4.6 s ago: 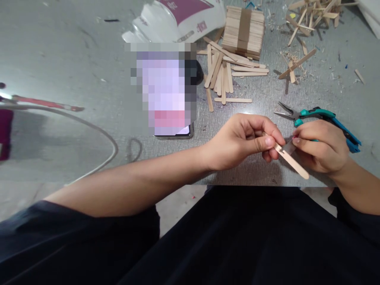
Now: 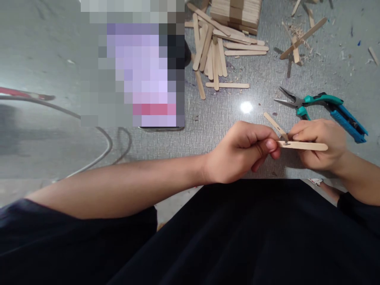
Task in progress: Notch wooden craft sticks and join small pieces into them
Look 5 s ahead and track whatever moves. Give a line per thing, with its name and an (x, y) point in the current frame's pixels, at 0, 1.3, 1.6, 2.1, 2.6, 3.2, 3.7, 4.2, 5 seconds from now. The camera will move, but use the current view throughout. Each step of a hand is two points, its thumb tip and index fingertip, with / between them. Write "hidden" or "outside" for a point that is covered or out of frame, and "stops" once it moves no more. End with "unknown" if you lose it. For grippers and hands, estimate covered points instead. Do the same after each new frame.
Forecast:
notched wooden craft stick: (302, 146) (306, 146) (306, 147) (305, 145) (301, 146) (311, 154) (308, 149) (308, 156) (301, 161)
left hand: (278, 145)/(273, 161) (296, 150)/(276, 162) (297, 150)/(276, 162) (294, 150)/(276, 163) (281, 148)/(274, 163) (293, 156)/(279, 169) (293, 153)/(279, 165) (283, 155)/(278, 169) (272, 153)/(276, 169)
right hand: (289, 140)/(294, 152) (291, 145)/(292, 150) (292, 146)/(292, 148) (290, 146)/(290, 147) (287, 143)/(285, 151) (288, 151)/(290, 154) (292, 146)/(299, 152) (288, 153)/(293, 151) (282, 161)/(288, 160)

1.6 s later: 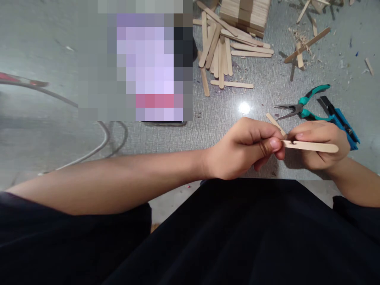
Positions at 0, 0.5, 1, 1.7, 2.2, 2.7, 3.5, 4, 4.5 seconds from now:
notched wooden craft stick: (309, 146) (308, 145) (303, 147) (313, 154) (310, 149) (310, 156) (302, 161) (306, 148) (274, 149)
small file with pink handle: hidden hidden hidden hidden hidden hidden (286, 145) (291, 132) (298, 134)
left hand: (301, 149)/(279, 161) (298, 149)/(279, 162) (283, 148)/(276, 163) (296, 155)/(281, 168) (296, 152)/(281, 164) (286, 154)/(280, 167) (274, 153)/(278, 168) (290, 150)/(273, 160) (266, 144)/(262, 151)
right hand: (294, 147)/(294, 148) (292, 147)/(293, 147) (289, 143)/(287, 151) (289, 152)/(292, 154) (293, 146)/(299, 153) (290, 153)/(294, 152) (284, 161)/(289, 160) (295, 133)/(294, 137) (308, 112)/(308, 107)

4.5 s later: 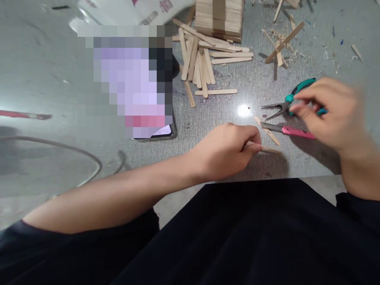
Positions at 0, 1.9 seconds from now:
blue utility knife: (322, 112) (314, 164)
left hand: (256, 146)/(254, 153) (250, 182)/(275, 156)
right hand: (293, 109)/(294, 103) (286, 187)/(300, 179)

